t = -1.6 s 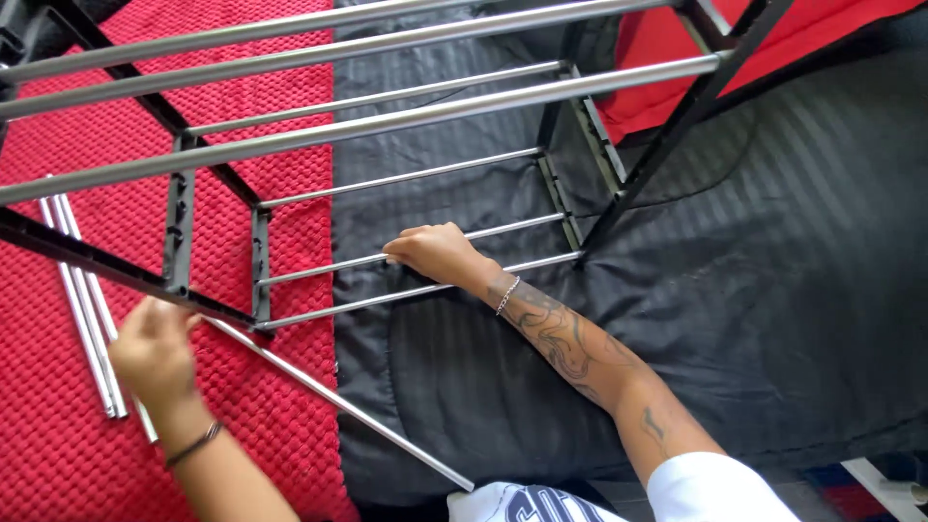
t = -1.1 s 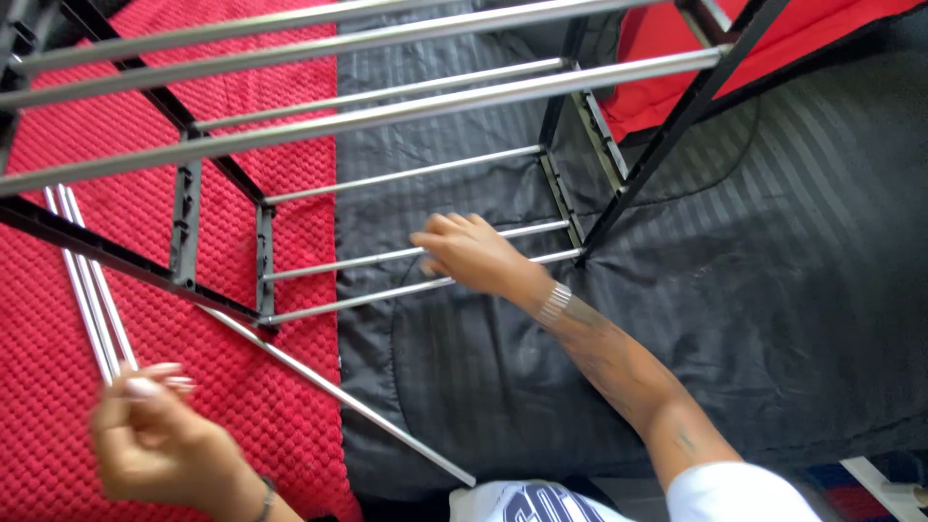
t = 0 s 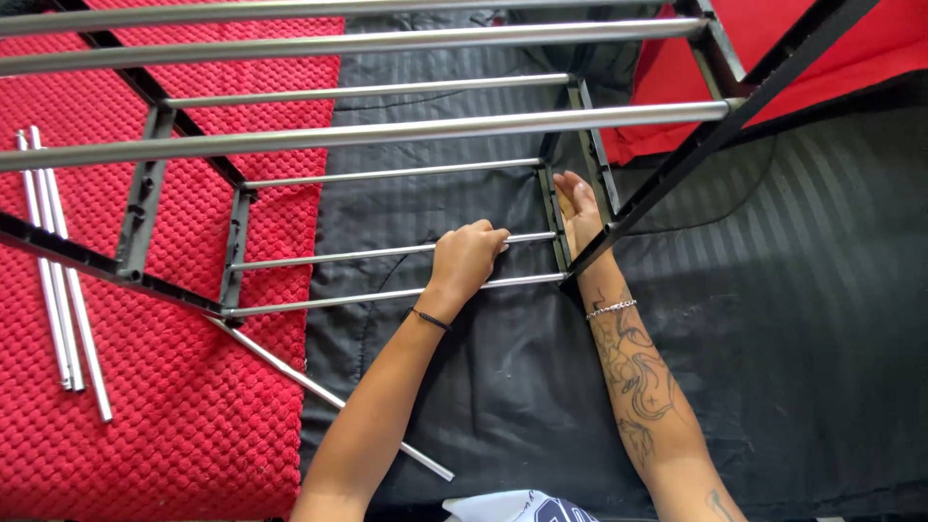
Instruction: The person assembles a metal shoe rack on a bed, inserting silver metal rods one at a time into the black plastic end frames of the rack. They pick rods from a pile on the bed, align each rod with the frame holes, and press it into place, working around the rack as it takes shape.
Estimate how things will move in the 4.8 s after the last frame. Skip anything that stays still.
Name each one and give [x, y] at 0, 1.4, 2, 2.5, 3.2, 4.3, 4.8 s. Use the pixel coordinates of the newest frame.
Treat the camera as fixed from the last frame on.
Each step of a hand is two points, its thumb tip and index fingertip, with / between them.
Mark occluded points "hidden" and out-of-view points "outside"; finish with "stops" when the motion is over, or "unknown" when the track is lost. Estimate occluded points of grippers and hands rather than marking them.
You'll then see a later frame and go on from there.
metal shoe rack with black end frames: [384, 160] [384, 160] [396, 170] [383, 163] [386, 169] [392, 174] [399, 173]
silver metal rod: [394, 251] [423, 253] [399, 244] stops
left hand: [499, 245]/[502, 246] [523, 261]/[516, 228] [128, 246]/[138, 230] [230, 241]/[233, 223] [240, 249]/[236, 220] [246, 252]/[242, 223] [249, 254]/[245, 227]
right hand: [579, 186]/[568, 175] [580, 191]/[578, 179] [574, 192]/[574, 169] [530, 259]/[524, 217] [531, 252]/[525, 205] [541, 254]/[523, 217] [567, 208]/[545, 197]

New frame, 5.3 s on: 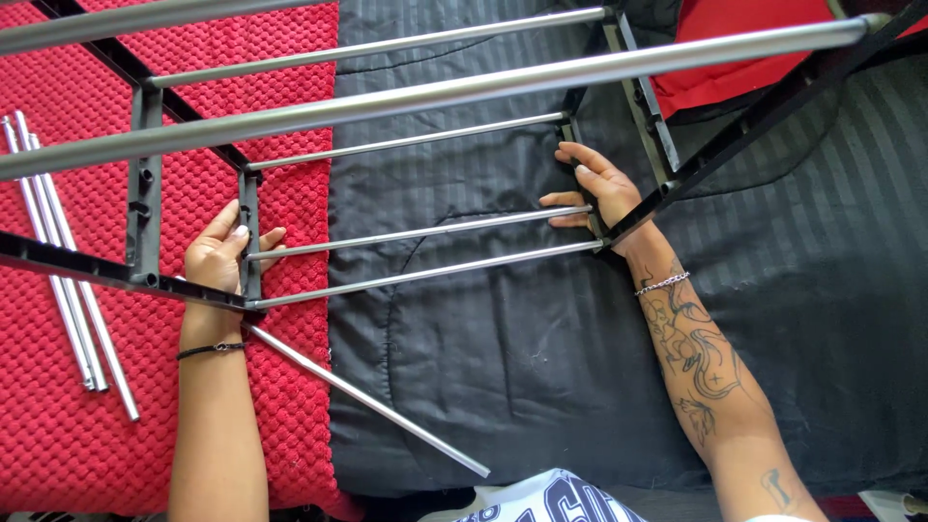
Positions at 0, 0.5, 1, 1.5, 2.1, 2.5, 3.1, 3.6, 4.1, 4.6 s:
metal shoe rack with black end frames: [406, 138] [406, 135] [408, 135] [409, 133] [413, 129] [410, 126] [437, 118] [343, 145] stops
silver metal rod: [420, 233] [420, 233] [420, 233] [420, 233] [420, 233] [420, 233] [420, 233] [420, 233] [420, 233] [397, 245]
left hand: [242, 229]/[235, 201] [246, 229]/[237, 198] [242, 226]/[235, 193] [243, 223]/[233, 193] [249, 225]/[239, 190] [246, 221]/[235, 185] [267, 207]/[260, 174] [218, 213]/[235, 199] [148, 329]/[103, 305] [189, 304]/[159, 280]
right hand: [583, 171]/[567, 147] [586, 172]/[571, 145] [579, 180]/[572, 142] [574, 189]/[575, 140] [609, 143]/[577, 135] [591, 154]/[569, 141] [591, 173]/[575, 161] [683, 133]/[678, 122] [642, 217]/[635, 244] [394, 260]/[387, 240]

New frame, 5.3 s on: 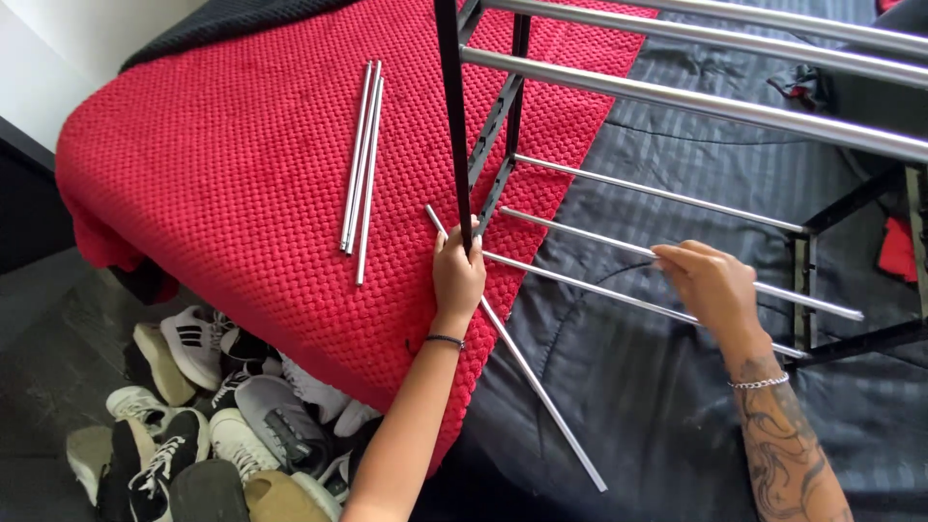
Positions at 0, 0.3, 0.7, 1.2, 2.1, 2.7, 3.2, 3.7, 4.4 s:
silver metal rod: [667, 258] [661, 258] [649, 254] [627, 238] [657, 256] [651, 250] [629, 240] [611, 237] [648, 257]
left hand: [478, 240]/[479, 226] [469, 227]/[453, 189] [477, 196]/[479, 187] [475, 196]/[475, 183] [491, 210]/[496, 193] [410, 238]/[419, 235] [760, 294]/[777, 278] [755, 288]/[757, 291] [750, 334]/[770, 291]
right hand: [661, 265]/[653, 252] [659, 263]/[654, 254] [653, 259]/[643, 251] [640, 243]/[637, 239] [647, 257]/[640, 250] [660, 290]/[669, 265] [836, 303]/[823, 319] [769, 281]/[753, 280] [783, 281]/[787, 284]

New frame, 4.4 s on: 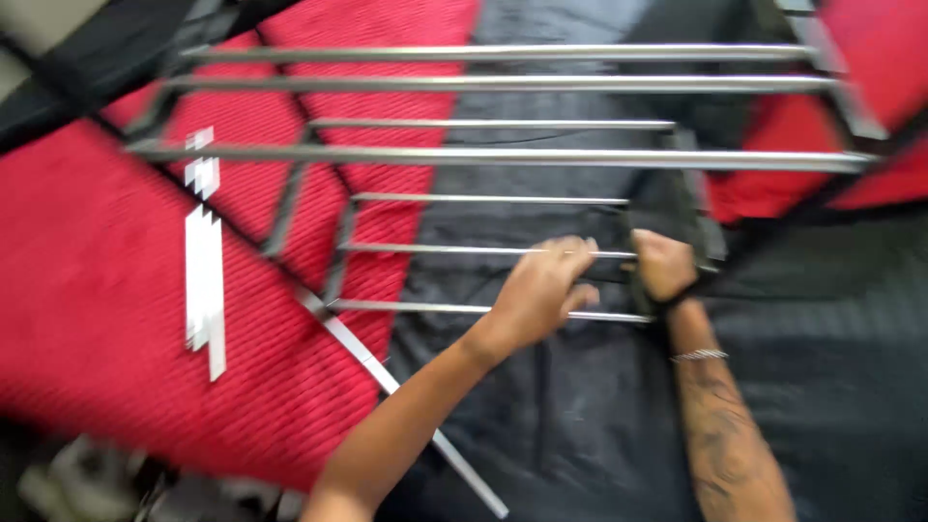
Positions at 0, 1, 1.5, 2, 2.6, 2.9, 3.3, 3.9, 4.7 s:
silver metal rod: [406, 402] [406, 402] [406, 402] [406, 365] [448, 343] [519, 276] [513, 268] [520, 252] [518, 248]
left hand: [586, 297]/[590, 254] [346, 229]/[346, 245] [332, 228]/[338, 237] [323, 285]/[344, 272] [349, 339]/[343, 328] [291, 287]/[292, 278] [367, 240]/[364, 230] [370, 237]/[372, 239] [369, 238]/[370, 235]
right hand: [639, 231]/[644, 233] [665, 239]/[656, 222] [641, 220]/[632, 205] unknown

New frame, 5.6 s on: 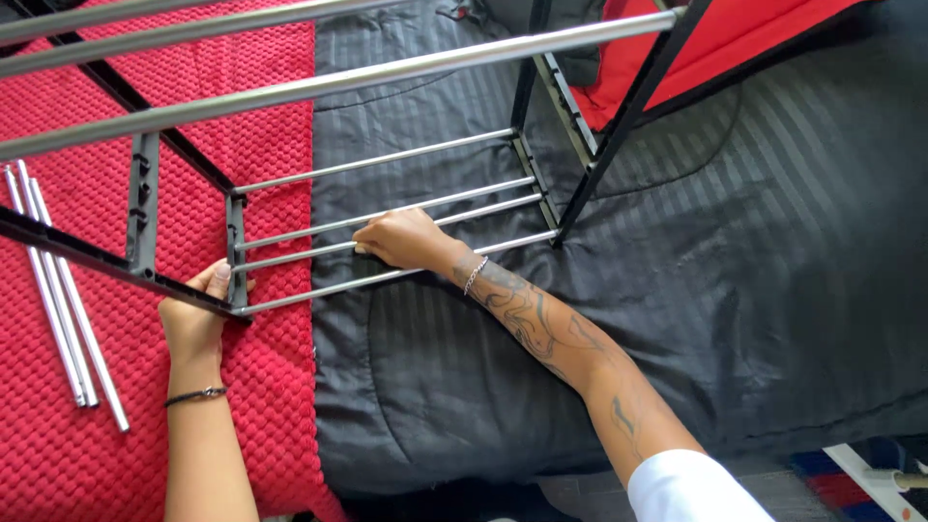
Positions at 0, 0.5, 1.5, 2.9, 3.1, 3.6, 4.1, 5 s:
silver metal rod: [389, 233] [420, 235] [427, 255] [42, 505] [135, 281] [185, 287] stops
silver metal rod: [77, 304] [77, 304] [77, 304] [77, 304] [77, 304] [75, 319] [58, 421] [461, 247]
left hand: [226, 274]/[228, 266] [265, 281]/[254, 271] [275, 290]/[283, 280] outside [176, 443]/[158, 435] [179, 374]/[198, 387] [349, 468]/[358, 466] [293, 285]/[301, 282]
right hand: [365, 250]/[371, 247] [355, 264]/[349, 258] [393, 281]/[381, 276] outside [163, 326]/[158, 328] [169, 327]/[161, 318] [270, 384]/[240, 382] [446, 248]/[440, 241]

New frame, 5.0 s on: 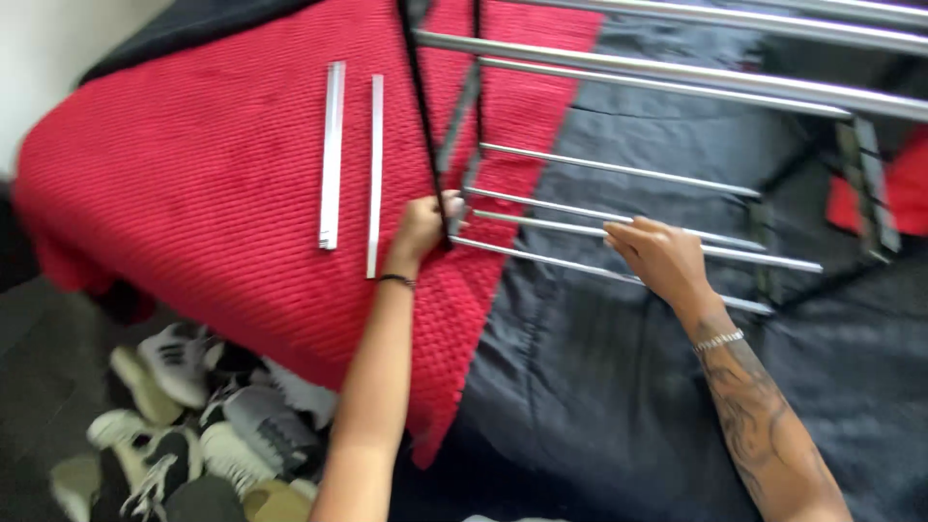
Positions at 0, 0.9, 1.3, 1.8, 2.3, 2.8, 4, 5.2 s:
silver metal rod: [641, 239] [635, 250] [641, 251] [641, 255] [641, 257] [642, 261] [590, 236] [586, 232]
left hand: [462, 205]/[467, 207] [469, 200]/[474, 205] [468, 201]/[473, 200] [474, 200]/[479, 205] [469, 199]/[474, 193] [470, 200]/[473, 194] [426, 188]/[432, 185] [416, 211]/[426, 203]
right hand: [614, 238]/[611, 230] [605, 245]/[605, 237] [608, 247]/[608, 240] [607, 252]/[609, 245] [610, 250]/[613, 249] [608, 243]/[613, 241] [568, 236]/[570, 238] [586, 243]/[585, 235]

